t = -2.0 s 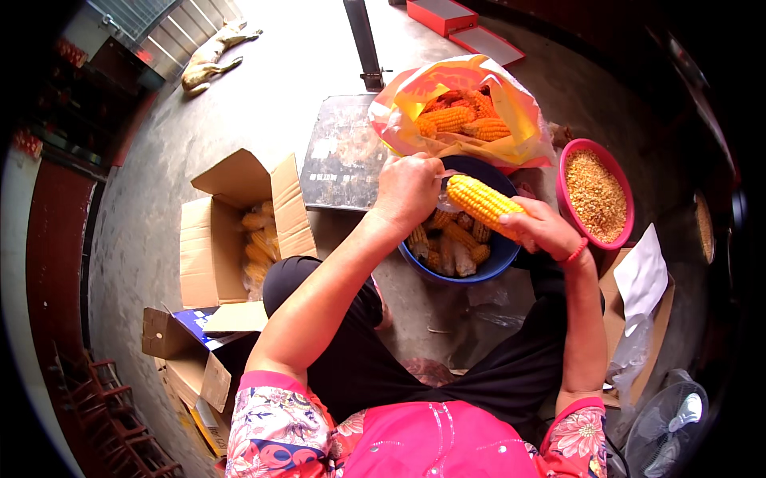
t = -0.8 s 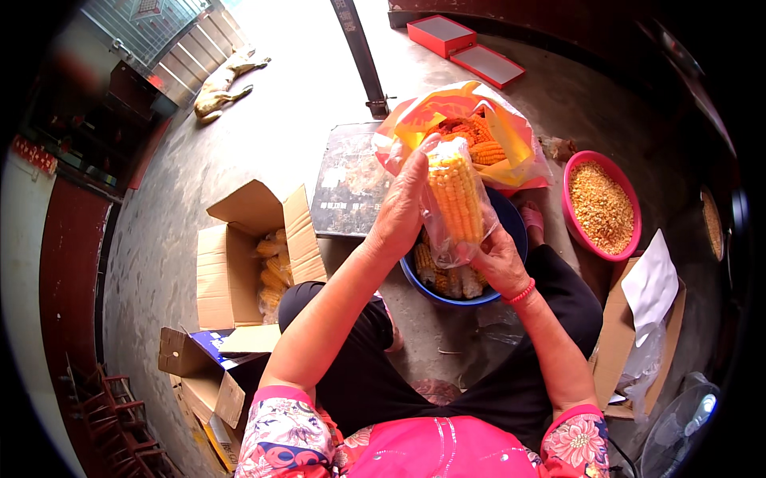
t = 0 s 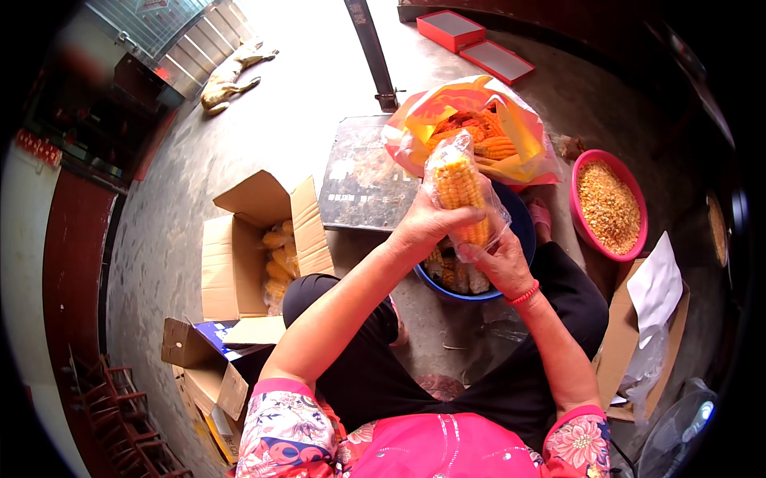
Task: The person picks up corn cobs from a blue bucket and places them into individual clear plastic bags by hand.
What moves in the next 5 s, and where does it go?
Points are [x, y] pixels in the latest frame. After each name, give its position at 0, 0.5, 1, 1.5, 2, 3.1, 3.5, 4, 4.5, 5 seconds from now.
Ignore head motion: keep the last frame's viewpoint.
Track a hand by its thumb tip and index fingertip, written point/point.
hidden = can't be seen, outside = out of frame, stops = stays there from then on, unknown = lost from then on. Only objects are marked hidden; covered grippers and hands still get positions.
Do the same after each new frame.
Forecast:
long yellow corn cob: [460, 195] [471, 183] [460, 178] [457, 176] [496, 234] [471, 186] [454, 167] [272, 215] [269, 249] hidden
clear plastic bag: [462, 195] [473, 183] [464, 178] [460, 177] [498, 233] [470, 179] [449, 160] [264, 206] [264, 250] hidden
left hand: [476, 212]/[473, 173] [486, 220]/[488, 200] [477, 203]/[479, 183] [471, 210]/[461, 180] [479, 270]/[489, 236] [489, 226]/[489, 198] [474, 206]/[470, 175] [285, 208]/[288, 214] [280, 240]/[272, 250] [296, 216]/[291, 207]
right hand: [462, 247]/[469, 202] [470, 240]/[479, 194] [503, 207]/[500, 197] [475, 247]/[478, 247] [534, 190]/[533, 188] [487, 222]/[474, 216] [473, 247]/[467, 218] [484, 242]/[477, 231] [485, 246]/[479, 238] [527, 230]/[519, 218]

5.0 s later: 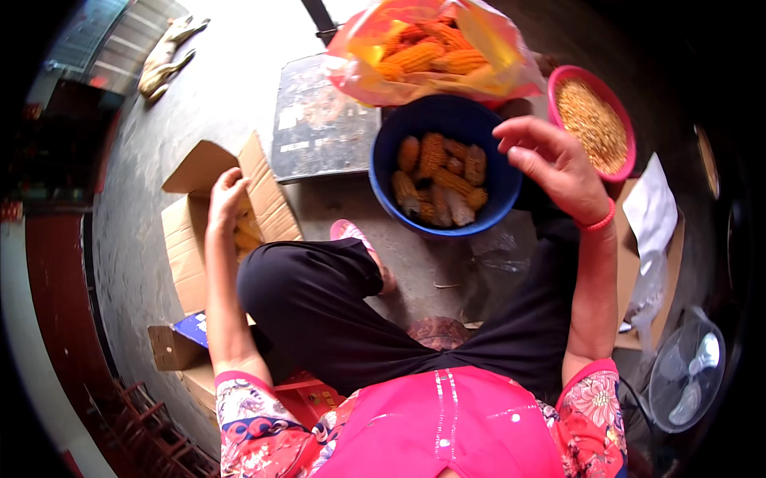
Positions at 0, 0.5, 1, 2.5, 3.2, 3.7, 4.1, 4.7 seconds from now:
clear plastic bag: hidden hidden hidden [450, 115] [428, 100] [438, 115] [429, 111] [430, 101]
left hand: [249, 177]/[244, 168] [421, 156]/[437, 130] [427, 176]/[430, 159] [392, 72]/[411, 75] [391, 90]/[391, 69] [406, 85]/[410, 80] [364, 65]/[378, 81] [366, 71]/[377, 77]
right hand: [518, 153]/[506, 139] [554, 237]/[553, 232] [554, 243]/[554, 235] [487, 123]/[479, 79] [503, 90]/[475, 121] [486, 95]/[478, 108] [502, 92]/[496, 104] [496, 97]/[487, 107]

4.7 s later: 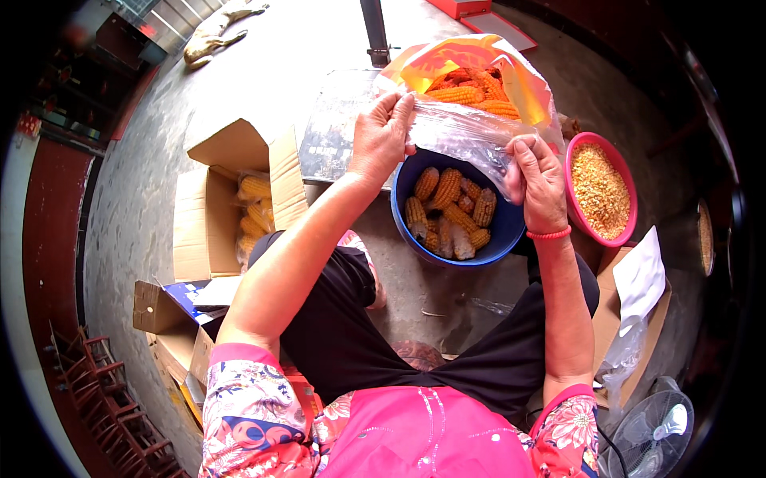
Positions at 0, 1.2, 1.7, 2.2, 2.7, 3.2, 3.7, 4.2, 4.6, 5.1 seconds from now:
clear plastic bag: [461, 137] [472, 139] [449, 144] [465, 158] [441, 182] [450, 174] [435, 156] [448, 164] [453, 174] [444, 181]
short yellow corn cob: hidden hidden hidden hidden hidden hidden hidden hidden [521, 158] [473, 184]
left hand: [412, 98]/[418, 105] [426, 101]/[424, 113] [407, 88]/[403, 99] [459, 142]/[455, 137] [457, 164]/[454, 165] [439, 141]/[434, 142] [417, 133]/[413, 131] [429, 148]/[426, 150] [440, 148]/[436, 151] [449, 154]/[443, 156]
right hand: [518, 145]/[508, 152] [539, 141]/[509, 131] [518, 149]/[507, 145] [490, 161]/[488, 129] [451, 192]/[454, 137] [485, 161]/[485, 131] [454, 180]/[462, 184] [451, 178]/[457, 177] [526, 162]/[526, 162] [475, 192]/[482, 177]

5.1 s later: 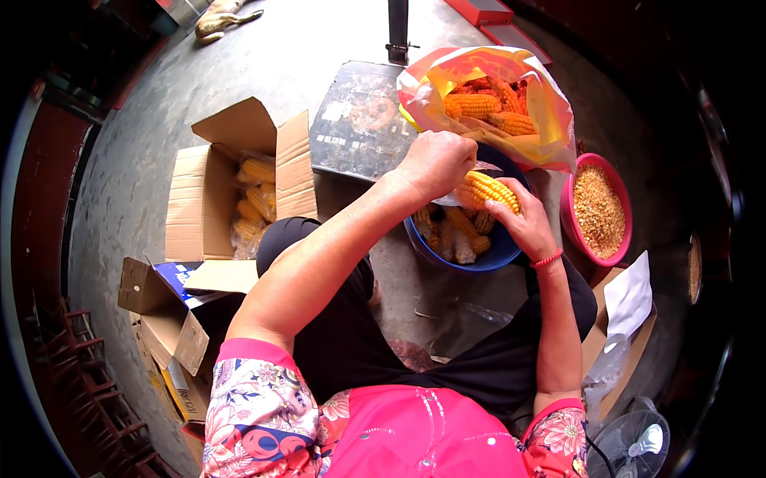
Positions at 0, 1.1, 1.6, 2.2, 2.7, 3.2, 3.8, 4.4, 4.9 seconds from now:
clear plastic bag: [461, 185] [518, 132] [490, 127] [527, 133] [536, 142] [482, 143] [463, 147] [475, 139] [505, 119]
short yellow corn cob: [488, 192] [521, 153] [490, 138] [530, 134] [542, 137] [482, 134] [462, 131] [482, 133] [500, 126]
left hand: [469, 160]/[463, 161] [497, 132]/[485, 112] [503, 144]/[499, 126] [498, 179]/[487, 168] [478, 202]/[486, 184] [506, 147]/[497, 130] [490, 131]/[479, 128] [508, 175]/[501, 143] [515, 167]/[517, 140]
right hand: [491, 200]/[497, 186] [558, 176]/[511, 168] [519, 186]/[492, 187] [536, 181]/[507, 177] [547, 176]/[523, 173] [496, 185]/[479, 203] [501, 202]/[505, 195] [496, 188]/[471, 189] [517, 184]/[500, 193]

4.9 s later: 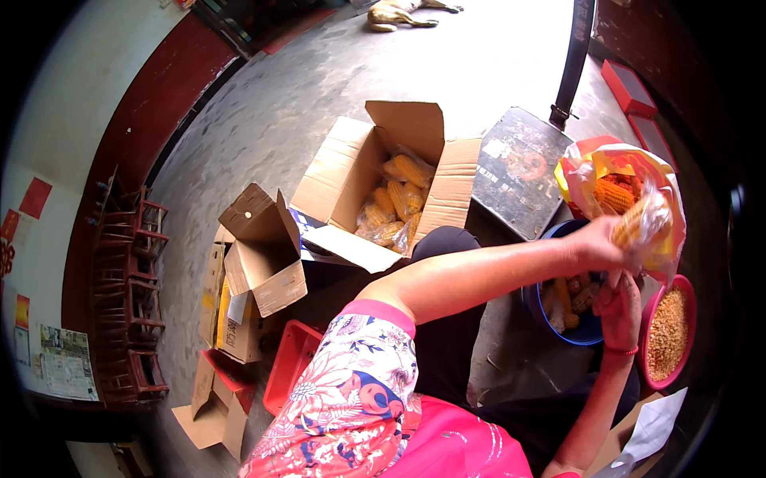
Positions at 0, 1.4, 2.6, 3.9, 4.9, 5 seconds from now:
clear plastic bag: hidden hidden [584, 432] [610, 455] [612, 299] [611, 297]
left hand: [637, 263]/[644, 242] [397, 193]/[389, 186] [553, 273]/[565, 258] [565, 289]/[579, 277] [607, 294]/[613, 291] [607, 292]/[613, 288]
right hand: [630, 278]/[615, 280] [583, 305]/[581, 301] [593, 436]/[595, 436] [612, 458]/[615, 456] [549, 393]/[556, 389] [549, 394]/[556, 390]

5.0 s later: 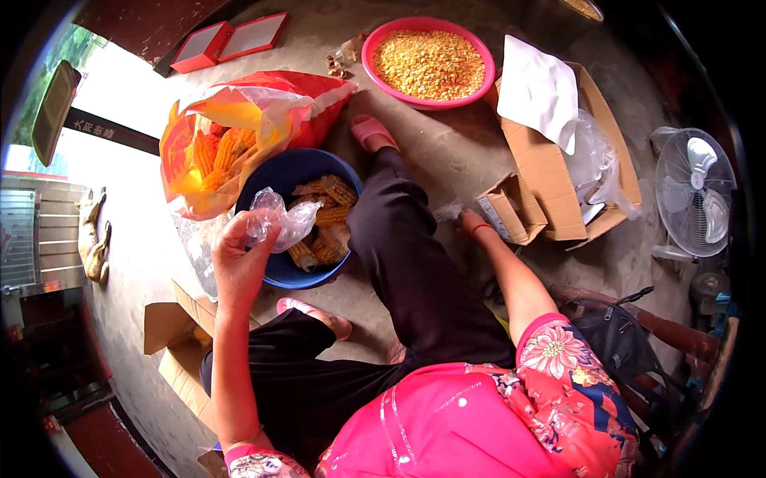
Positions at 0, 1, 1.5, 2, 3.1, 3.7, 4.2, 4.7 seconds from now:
clear plastic bag: [284, 220] [262, 218] [244, 215] [225, 202] [247, 232] [221, 214] [219, 212] [241, 219]
left hand: [274, 228]/[271, 219] [255, 220]/[255, 207] [241, 229]/[239, 216] [201, 224]/[211, 200] [226, 240]/[235, 228] [173, 227]/[190, 230] [153, 237]/[159, 233] [228, 220]/[236, 215]
right hand: [457, 225]/[456, 215] [493, 143]/[490, 137] [241, 190]/[244, 193] [238, 158]/[243, 164] [237, 208]/[229, 192] [234, 158]/[244, 169] [240, 151]/[253, 160] [235, 215]/[250, 203]

